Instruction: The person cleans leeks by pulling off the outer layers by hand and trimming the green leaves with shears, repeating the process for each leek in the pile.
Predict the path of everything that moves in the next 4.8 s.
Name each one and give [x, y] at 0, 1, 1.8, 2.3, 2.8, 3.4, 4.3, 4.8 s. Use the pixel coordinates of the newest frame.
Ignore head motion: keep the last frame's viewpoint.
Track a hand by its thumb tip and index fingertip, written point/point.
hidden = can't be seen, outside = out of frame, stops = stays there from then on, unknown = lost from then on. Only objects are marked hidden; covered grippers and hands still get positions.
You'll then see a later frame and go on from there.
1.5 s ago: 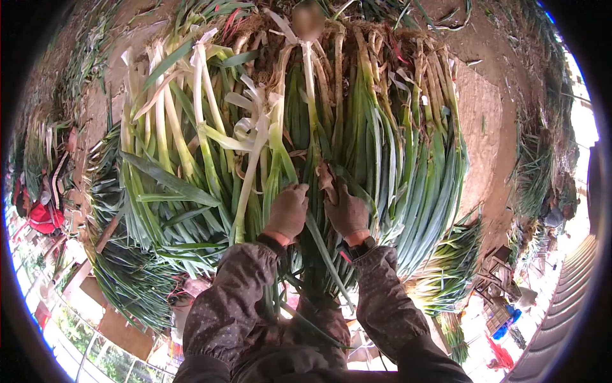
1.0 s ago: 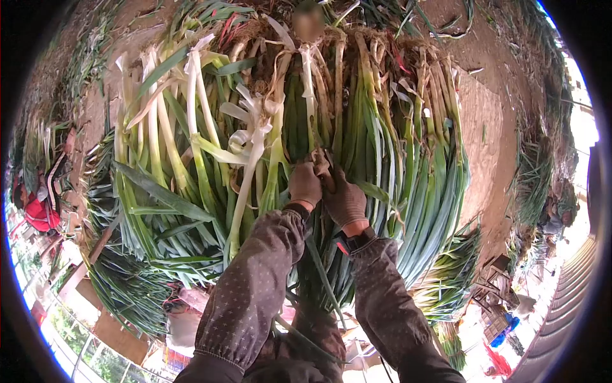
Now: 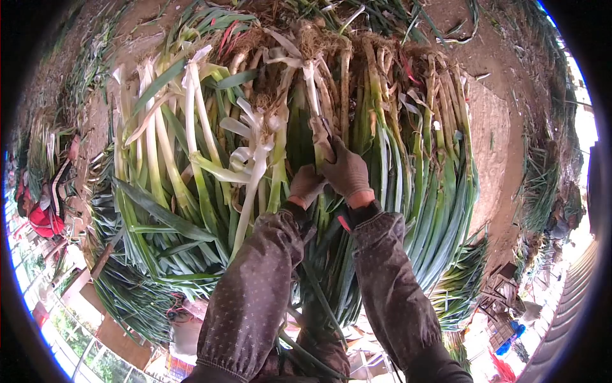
trimming shears with wrapped handle: [320, 132] [355, 228] [364, 229] [350, 256] [329, 261] [323, 208] [327, 140] [327, 255]
leek with white stem: [319, 157] [264, 199] [293, 182] [293, 182] [293, 182] [293, 182] hidden hidden
leek with dry outer skin: hidden [333, 167] [337, 169] [312, 207] [309, 219] [307, 206] [314, 198] [318, 204]
left hand: [327, 178]/[319, 173] [275, 228]/[267, 222] [339, 191]/[336, 179] [303, 257]/[303, 240] [306, 253]/[306, 236] [305, 250]/[303, 235] [311, 248]/[308, 234] [311, 240]/[311, 236]
right hand: [323, 162]/[332, 134] [357, 265]/[365, 238] [361, 273]/[371, 245] [346, 302]/[358, 271] [334, 294]/[344, 267] [328, 242]/[339, 213] [328, 167]/[333, 149] [334, 287]/[344, 257]

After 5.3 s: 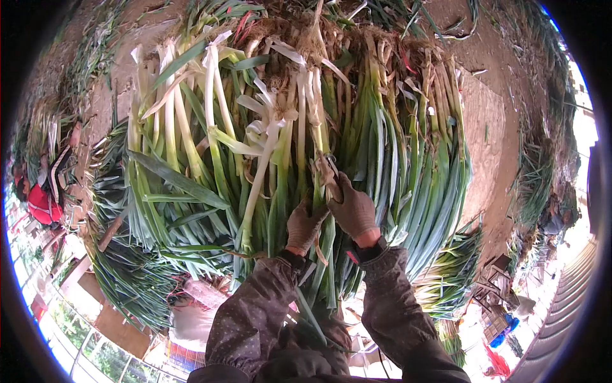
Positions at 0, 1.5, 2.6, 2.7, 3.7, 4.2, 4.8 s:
trimming shears with wrapped handle: [327, 170] [319, 117] [342, 206] [341, 202] [331, 134] [332, 190] [368, 174]
leek with dry outer skin: [320, 165] [325, 174] [334, 172] [333, 171] [328, 181] [311, 181] [334, 160]
left hand: [326, 207]/[318, 197] [334, 209]/[317, 204] [339, 212]/[331, 205] [336, 212]/[328, 205] [327, 215]/[322, 213] [310, 226]/[308, 218] [319, 168]/[323, 162]
right hand: [331, 200]/[341, 172] [324, 140]/[330, 125] [348, 235]/[358, 210] [347, 230]/[357, 205] [335, 158]/[343, 135] [342, 220]/[350, 194] [362, 209]/[372, 187]

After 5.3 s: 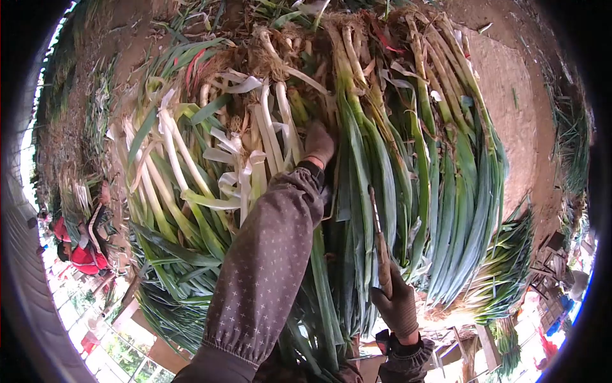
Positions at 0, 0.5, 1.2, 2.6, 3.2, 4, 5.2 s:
trimming shears with wrapped handle: [381, 244] [362, 255] [335, 288] [309, 271] [302, 263] [289, 170] [369, 233]
small leek with short leaves: [325, 120] [283, 180] [269, 232] [287, 255] [284, 246] [280, 245] [292, 196]
left hand: [324, 128]/[320, 118] [287, 177]/[290, 180] [257, 213]/[278, 234] [304, 288]/[302, 275] [300, 282]/[300, 276] [295, 290]/[297, 280] [314, 253]/[308, 231]
right hand: [372, 290]/[384, 260] [356, 302]/[371, 267] [329, 343]/[342, 307] [319, 305]/[327, 275] [309, 298]/[325, 266] [299, 208]/[307, 178] [360, 281]/[375, 246]

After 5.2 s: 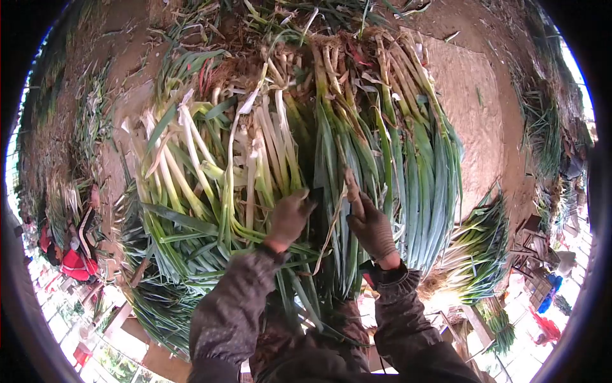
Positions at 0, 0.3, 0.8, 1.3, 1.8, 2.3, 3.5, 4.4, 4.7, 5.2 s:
trimming shears with wrapped handle: [351, 184] [376, 195] [394, 223] [385, 263] [382, 238] [383, 218] [373, 142] [378, 183] [373, 249] [346, 232]
thick leek with broad leaves: [330, 124] [335, 128] [367, 155] [369, 190] [365, 190] [366, 188] [364, 187] [357, 201] [344, 214] [341, 229]
left hand: [313, 205]/[307, 190] [344, 150]/[314, 139] [364, 220]/[355, 205] [376, 261]/[360, 249] [384, 262]/[364, 240] [382, 256]/[359, 234] [376, 254]/[354, 231] [368, 287]/[353, 260] [367, 288]/[345, 259] [339, 307]/[329, 276]
right hand: [348, 219]/[356, 194] [375, 230]/[381, 206] [393, 259]/[399, 231] [388, 287]/[397, 265] [387, 263]/[388, 248] [384, 240]/[389, 224] [372, 157]/[376, 150] [382, 204]/[385, 184] [383, 273]/[383, 251] [350, 254]/[354, 226]

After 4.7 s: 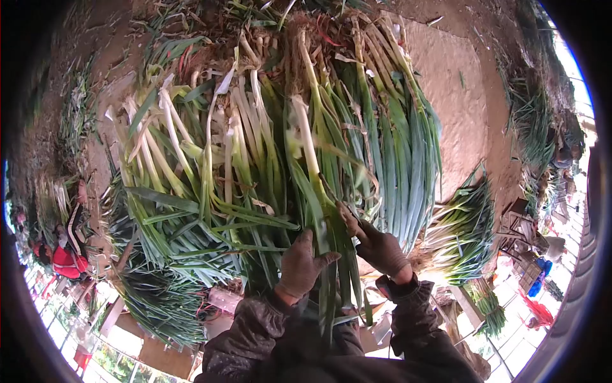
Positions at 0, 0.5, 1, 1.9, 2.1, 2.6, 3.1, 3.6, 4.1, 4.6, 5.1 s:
trimming shears with wrapped handle: [347, 218] [317, 200] [279, 177] [363, 196] [352, 217] [351, 245] [339, 215] [322, 196] [305, 164] [301, 136] [324, 210]
thick leek with broad leaves: [317, 184] [313, 197] [185, 182] [205, 167] stops
slender leek: hidden hidden hidden [294, 137] [317, 185] [323, 194] [316, 192] [307, 190] [306, 191] [305, 188] [310, 196]
left hand: [341, 256]/[317, 227] [312, 274]/[300, 242] [208, 240]/[188, 222] [316, 169]/[299, 160] [337, 238]/[323, 222] [343, 237]/[312, 215] [333, 238]/[315, 216] [322, 236]/[304, 217] [317, 238]/[303, 223] [315, 239]/[307, 229] [310, 240]/[302, 225]
right hand: [359, 243]/[357, 220] [322, 222]/[326, 194] [292, 212]/[293, 184] [363, 232]/[367, 206] [356, 253]/[361, 223] [358, 273]/[354, 251] [346, 240]/[350, 216] [332, 222]/[334, 199] [312, 184]/[316, 170] [302, 154]/[308, 144] [331, 240]/[334, 216]

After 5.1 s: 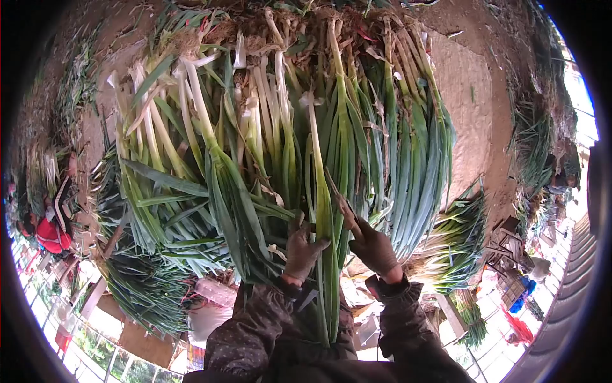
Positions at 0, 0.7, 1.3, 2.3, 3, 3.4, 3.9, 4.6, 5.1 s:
trimming shears with wrapped handle: [344, 209] [343, 162] [386, 198] [364, 242] [352, 193] [348, 166] [343, 137] [357, 202] [289, 177]
slender leek: [322, 191] [184, 149] [188, 159] stops
long leek with pale green neck: [343, 110] [343, 110] [347, 121] [343, 209] [339, 199] [340, 198] [342, 198] [338, 205] [292, 199]
left hand: [325, 239]/[316, 223] [199, 171]/[177, 167] [353, 133]/[330, 112] [349, 245]/[338, 225] [345, 245]/[338, 224] [345, 246]/[337, 225] [348, 247]/[339, 227] [337, 248]/[334, 222] [295, 227]/[291, 212]
right hand: [350, 242]/[354, 217] [345, 204]/[352, 175] [382, 227]/[389, 203] [367, 268]/[371, 246] [358, 218]/[362, 198] [352, 187]/[354, 169] [346, 157]/[349, 147] [359, 234]/[364, 210] [299, 218]/[301, 182]

